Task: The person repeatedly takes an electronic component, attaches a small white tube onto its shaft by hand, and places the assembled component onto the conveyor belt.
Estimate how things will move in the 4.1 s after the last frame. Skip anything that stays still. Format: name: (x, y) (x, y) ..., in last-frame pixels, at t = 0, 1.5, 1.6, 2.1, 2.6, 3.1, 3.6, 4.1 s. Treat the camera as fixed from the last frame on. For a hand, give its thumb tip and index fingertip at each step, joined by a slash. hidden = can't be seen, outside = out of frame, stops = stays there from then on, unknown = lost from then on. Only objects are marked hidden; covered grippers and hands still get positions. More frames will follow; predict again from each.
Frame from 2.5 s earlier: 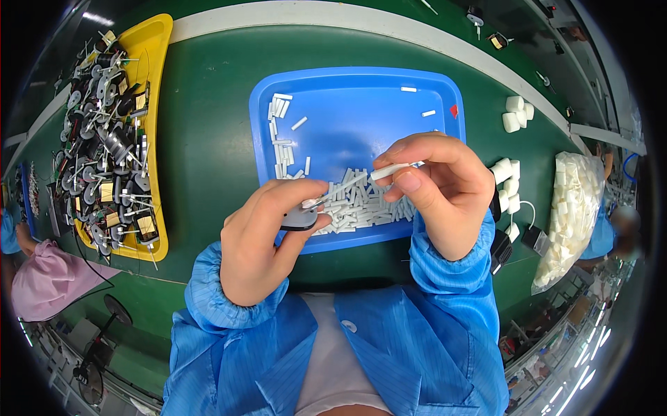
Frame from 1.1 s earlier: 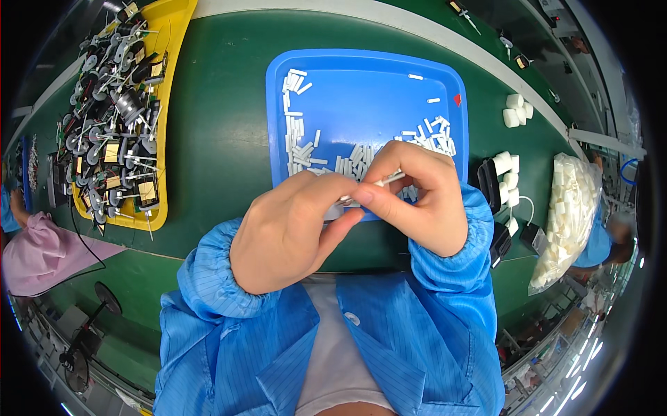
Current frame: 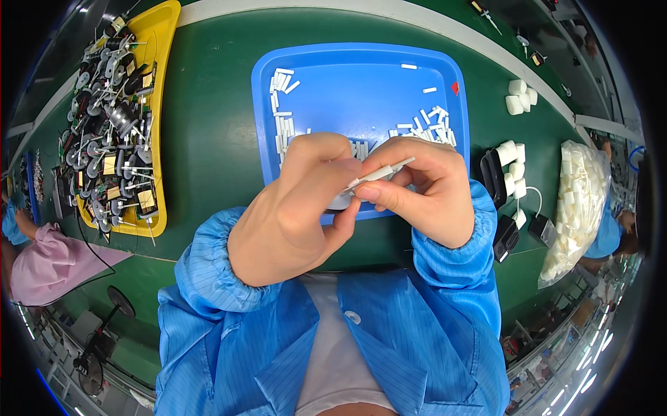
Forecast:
black component with grey disc and shaft: (340, 200) (441, 23) (474, 72) (364, 204) (352, 244) (345, 242) (338, 233) (326, 122)
small white tube: (376, 175) (466, 53) (489, 111) (398, 224) (395, 230) (392, 236) (389, 242) (367, 94)
left hand: (347, 201)/(353, 155) (352, 92)/(373, 42) (344, 158)/(369, 103) (348, 263)/(354, 189) (345, 269)/(353, 218) (347, 259)/(349, 215) (353, 241)/(340, 198) (334, 157)/(322, 105)
right hand: (361, 186)/(359, 173) (447, 134)/(462, 91) (422, 153)/(429, 103) (392, 231)/(398, 205) (386, 252)/(391, 230) (367, 244)/(378, 222) (368, 237)/(379, 194) (397, 183)/(405, 146)

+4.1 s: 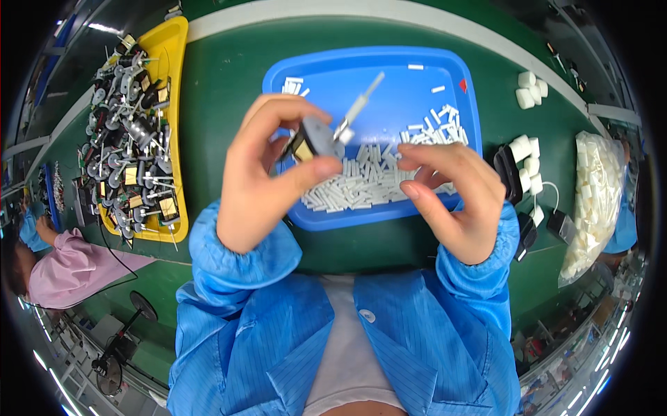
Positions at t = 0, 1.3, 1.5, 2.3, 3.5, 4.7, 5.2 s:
black component with grey disc and shaft: (312, 142) (496, 3) stops
black component with grey disc and shaft: hidden (261, 166) (280, 209) (338, 212) outside stops
black component with grey disc and shaft: hidden (187, 6) (187, 6) (187, 6) outside (323, 188) (331, 169)
small white tube: (356, 107) outside outside outside outside hidden hidden
small white tube: hidden hidden hidden (395, 172) outside outside hidden
left hand: (337, 167)/(322, 118) (294, 165)/(285, 130) (305, 202)/(303, 175) (353, 226)/(351, 189) outside (318, 190)/(331, 160) (321, 175)/(335, 153)
right hand: (402, 188)/(406, 152) (366, 163)/(368, 159) (349, 161)/(349, 153) (420, 178)/(416, 157) (394, 130)/(390, 120) (430, 170)/(426, 144) (435, 157)/(430, 134)

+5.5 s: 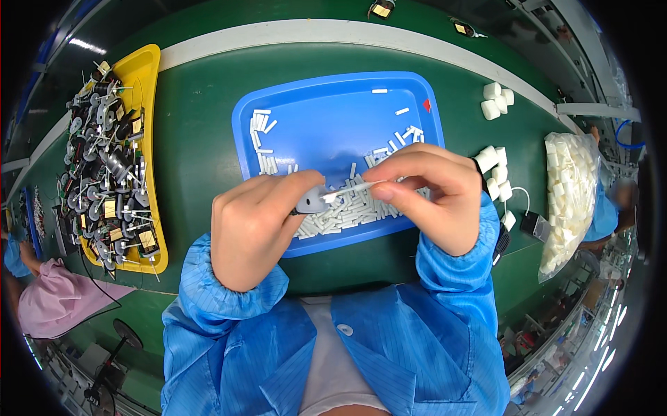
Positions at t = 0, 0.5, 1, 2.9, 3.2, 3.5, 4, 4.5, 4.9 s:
black component with grey disc and shaft: (310, 201) (335, 173) outside (358, 3) stops
black component with grey disc and shaft: hidden hidden hidden (282, 203) (290, 182) (301, 181) (325, 135) (247, 8) (247, 8)
small white tube: (367, 185) (376, 171) outside outside hidden hidden hidden hidden hidden
small white tube: hidden hidden hidden (353, 162) (347, 127) (332, 140) (348, 121) outside outside
left hand: (301, 202)/(315, 181) (307, 177)/(329, 152) (270, 10)/outside (311, 217)/(300, 188) (313, 201)/(303, 177) (317, 206)/(310, 176) (338, 171)/(327, 127) (217, 33)/(209, 8) (105, 119)/(97, 106)
right hand: (380, 188)/(374, 170) (353, 171)/(369, 162) (384, 138)/(379, 123) (371, 175)/(363, 154) (374, 162)/(367, 140) (353, 172)/(350, 155) (347, 150)/(356, 115) (379, 144)/(373, 136) (339, 162)/(332, 152)

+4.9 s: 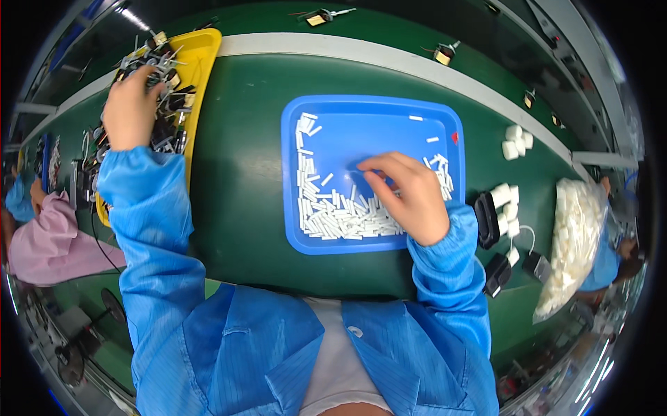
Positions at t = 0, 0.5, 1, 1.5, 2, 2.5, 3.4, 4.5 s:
black component with grey disc and shaft: (154, 79) (333, 217) (385, 181) (391, 128) (459, 56) stops
black component with grey disc and shaft: hidden (248, 23) (248, 23) (248, 23) (270, 45) (292, 69) (300, 231) (364, 113)
small white tube: hidden (387, 170) (395, 192) (409, 160) (321, 5) hidden hidden hidden
small white tube: hidden hidden hidden hidden hidden hidden (421, 222) (400, 93)
left hand: (156, 85)/(151, 70) (338, 221)/(343, 195) (362, 212)/(365, 183) (381, 152)/(384, 121) (284, 9)/outside (259, 37)/(294, 35) (268, 232)/(255, 241) (359, 125)/(380, 104)
right hand: (375, 175)/(370, 165) (393, 183)/(384, 159) (413, 193)/(413, 175) (404, 158)/(415, 135) (420, 148)/(421, 131) (395, 179)/(394, 171) (416, 234)/(423, 211) (431, 171)/(466, 124)

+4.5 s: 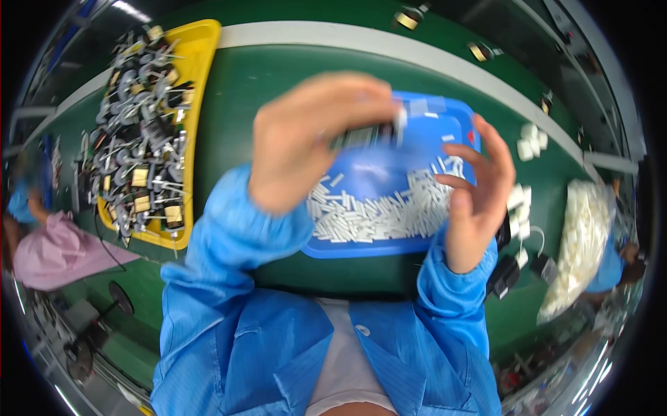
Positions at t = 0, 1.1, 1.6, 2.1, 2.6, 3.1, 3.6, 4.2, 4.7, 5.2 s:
black component with grey disc and shaft: (375, 131) (538, 87) stops
black component with grey disc and shaft: hidden (170, 55) (23, 283) (294, 241) (310, 249) (321, 241) (333, 238) (358, 234) outside (448, 29)
black component with grey disc and shaft: hidden hidden hidden hidden hidden hidden hidden hidden (233, 6) outside
small white tube: (419, 106) outside outside hidden hidden hidden hidden hidden hidden hidden
small white tube: hidden hidden hidden (355, 178) (388, 240) (396, 228) (404, 217) (389, 223) outside outside
left hand: (367, 127)/(390, 106) (184, 60)/(183, 41) (160, 38)/(144, 42) (276, 235)/(309, 177) (339, 267)/(344, 239) (341, 252)/(352, 229) (344, 242)/(354, 220) (347, 227)/(372, 183) outside outside
right hand: (446, 181)/(484, 128) (402, 184)/(397, 175) (392, 180)/(388, 172) (365, 186)/(350, 173) (391, 251)/(389, 229) unknown

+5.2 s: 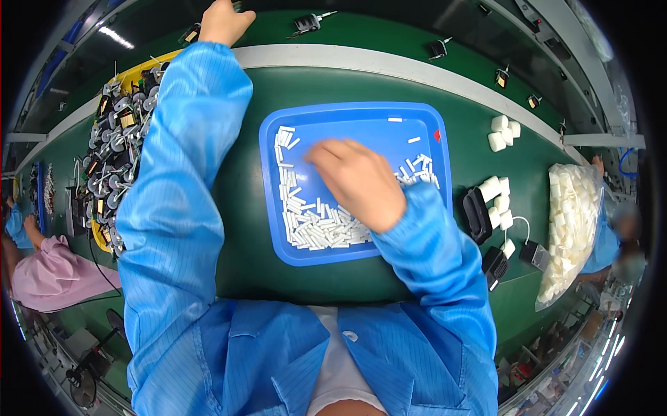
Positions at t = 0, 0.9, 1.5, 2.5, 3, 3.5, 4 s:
black component with grey disc and shaft: (236, 7) (284, 238) (306, 226) (322, 17) stops
black component with grey disc and shaft: (191, 34) (191, 34) (191, 34) (229, 22) (249, 18) (263, 185) (301, 237)
small white tube: hidden (390, 201) (360, 217) (346, 15) stops
small white tube: hidden hidden hidden hidden hidden (331, 166) (378, 211)
left hand: (237, 12)/outside (289, 253)/(292, 207) (308, 223)/(323, 199) outside (244, 4)/(245, 7) (268, 192)/(260, 166) (319, 250)/(313, 221)
right hand: (326, 170)/(318, 160) (387, 219)/(389, 197) (357, 220)/(364, 209) (407, 153)/(405, 146) (298, 145)/(286, 132) (343, 169)/(335, 162) (382, 213)/(378, 199)

